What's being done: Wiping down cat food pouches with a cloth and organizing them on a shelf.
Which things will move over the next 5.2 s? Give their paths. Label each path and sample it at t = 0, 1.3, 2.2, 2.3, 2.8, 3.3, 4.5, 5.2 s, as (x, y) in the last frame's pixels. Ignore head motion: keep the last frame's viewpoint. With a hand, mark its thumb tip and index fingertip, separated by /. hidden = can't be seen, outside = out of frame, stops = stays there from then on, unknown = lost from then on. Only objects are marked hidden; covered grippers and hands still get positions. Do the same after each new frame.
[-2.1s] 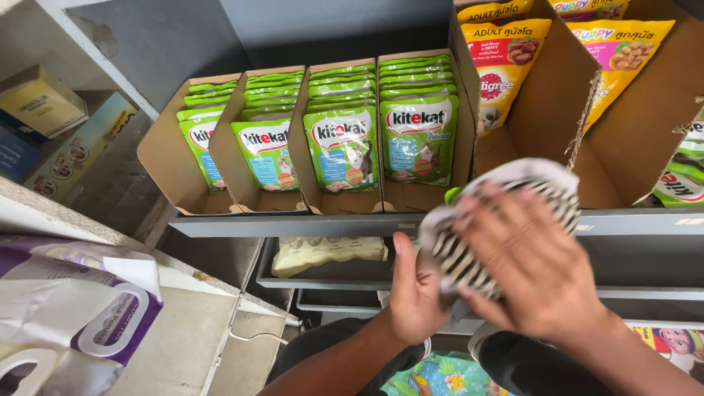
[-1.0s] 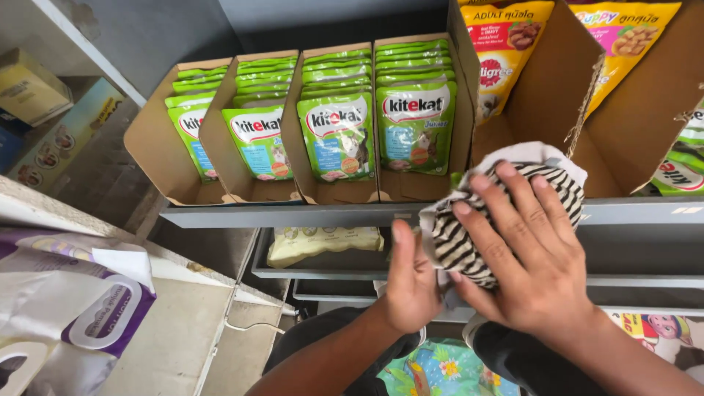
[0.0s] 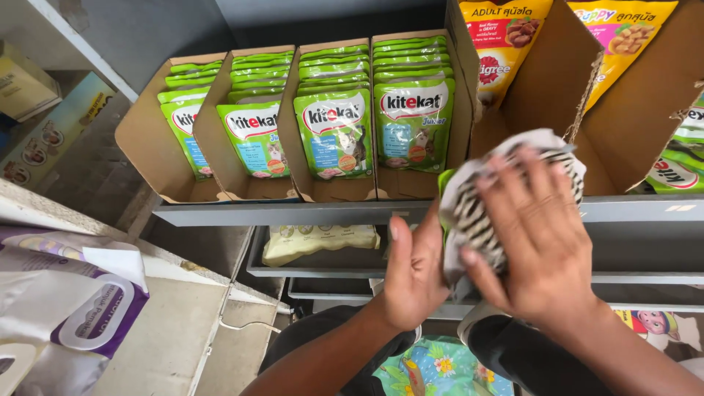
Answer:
green Kitekat cat food pouch: (449, 192) (453, 178) (438, 172) (433, 176) (446, 171) (406, 172) stops
black and white striped cloth: (509, 207) (489, 214) (470, 231) (472, 210) (475, 219) (467, 228) stops
left hand: (393, 219)/(479, 174) (371, 217)/(447, 173) (397, 201)/(422, 177) (400, 200)/(425, 174) (406, 203)/(435, 181) (349, 186)/(399, 144) (353, 188)/(395, 152) (353, 188)/(391, 153)
right hand: (461, 243)/(485, 178) (445, 257)/(458, 189) (422, 289)/(420, 230) (444, 258)/(450, 193) (434, 277)/(431, 213) (429, 277)/(437, 220) (427, 280)/(435, 222) (430, 286)/(428, 224)

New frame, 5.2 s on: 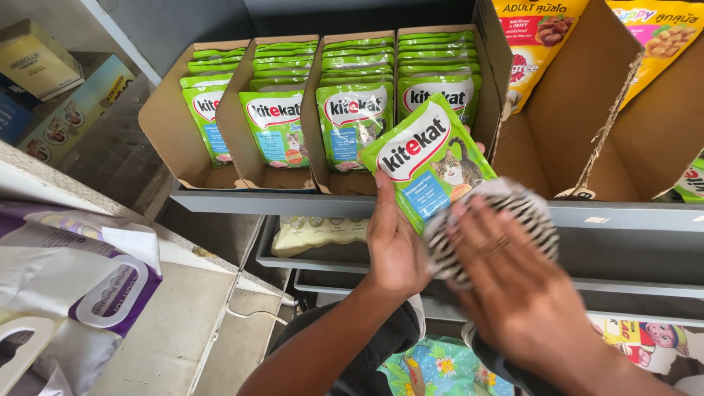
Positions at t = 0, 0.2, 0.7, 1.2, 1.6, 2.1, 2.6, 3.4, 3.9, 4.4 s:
green Kitekat cat food pouch: (431, 167) (428, 169) (437, 171) (434, 171) (428, 172) (436, 170) (480, 170) (476, 188) (489, 178) (476, 190)
black and white striped cloth: (491, 229) (495, 220) (481, 245) (494, 222) (509, 218) (483, 241) (491, 226) (512, 230) (526, 222) (516, 231)
left hand: (377, 182)/(416, 149) (378, 177)/(428, 138) (381, 185)/(425, 158) (382, 179)/(435, 142) (378, 180)/(434, 141) (383, 183)/(426, 151) (400, 190)/(487, 177) (423, 217)/(495, 206) (406, 206)/(504, 178) (428, 217)/(499, 214)
right hand: (449, 284)/(453, 222) (463, 262)/(469, 205) (442, 296)/(446, 237) (461, 266)/(469, 209) (469, 257)/(479, 203) (449, 288)/(454, 230) (472, 282)/(450, 241) (464, 289)/(467, 215) (475, 253)/(508, 182) (457, 287)/(465, 216)

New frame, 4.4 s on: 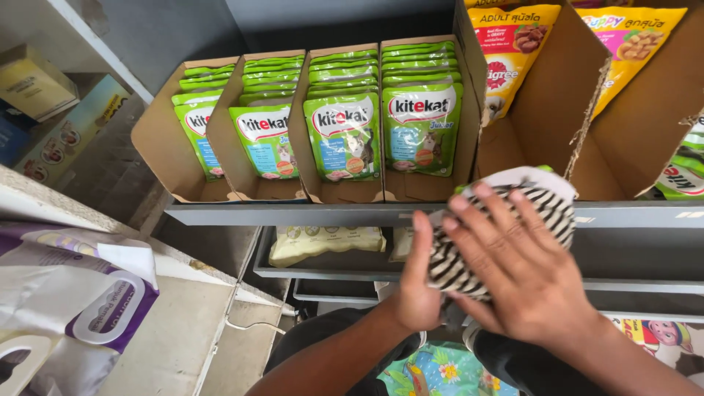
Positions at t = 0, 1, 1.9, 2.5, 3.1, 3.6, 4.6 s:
green Kitekat cat food pouch: (462, 191) (454, 192) hidden hidden (460, 216) (450, 198) (476, 200)
black and white striped cloth: (500, 231) (499, 225) (513, 227) (514, 224) (514, 213) (531, 218) (540, 222)
left hand: (416, 220)/(485, 215) (406, 218)/(477, 204) (431, 227)/(521, 215) (453, 267)/(443, 230) (396, 214)/(489, 181) (392, 205)/(440, 170) (440, 228)/(489, 194)
right hand: (446, 288)/(450, 217) (441, 282)/(452, 208) (485, 248)/(514, 175) (454, 283)/(462, 213) (473, 242)/(500, 172) (526, 207)/(538, 163) (479, 283)/(532, 232)

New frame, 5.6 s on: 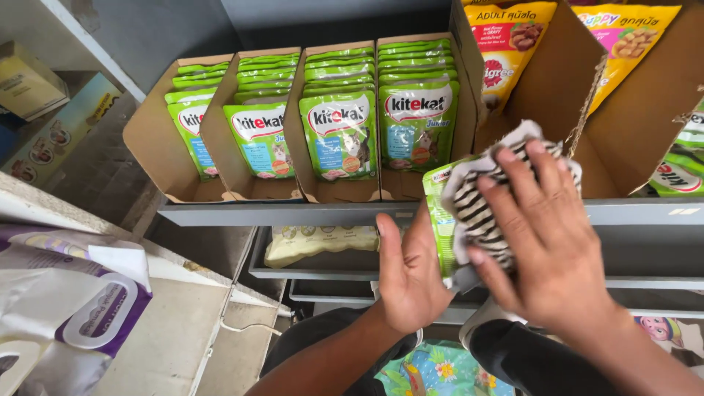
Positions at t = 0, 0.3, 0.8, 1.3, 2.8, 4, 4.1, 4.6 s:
green Kitekat cat food pouch: (445, 215) (449, 212) (451, 226) (453, 240) (443, 187) (457, 166) (458, 164) (400, 170)
black and white striped cloth: (509, 204) (518, 199) (507, 217) (511, 205) (494, 222) (507, 210) (479, 228) (474, 210)
left hand: (377, 217)/(471, 168) (367, 217)/(473, 158) (396, 225)/(467, 200) (379, 224)/(480, 179) (390, 225)/(463, 199) (395, 213)/(485, 199) (365, 211)/(444, 180) (361, 187)/(387, 153)
right hand: (467, 245)/(484, 180) (474, 239)/(491, 173) (460, 279)/(443, 225) (471, 244)/(480, 182) (452, 282)/(440, 221) (454, 252)/(469, 187) (433, 287)/(427, 227) (450, 270)/(439, 205)

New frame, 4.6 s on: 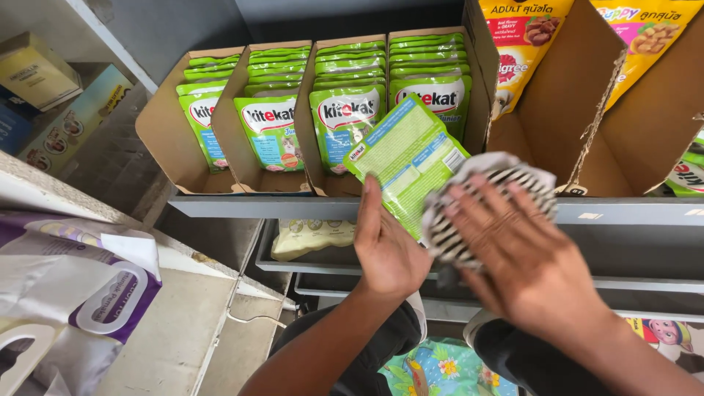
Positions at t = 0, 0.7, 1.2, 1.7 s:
green Kitekat cat food pouch: (412, 167) (420, 168) (437, 177) hidden
black and white striped cloth: (487, 209) (485, 216) (502, 211) (500, 227)
left hand: (372, 183)/(400, 150) (379, 188)/(405, 155) (398, 193)/(443, 155) (413, 225)/(482, 200)
right hand: (461, 269)/(452, 203) (460, 270)/(449, 206) (466, 252)/(470, 188) (454, 284)/(466, 211)

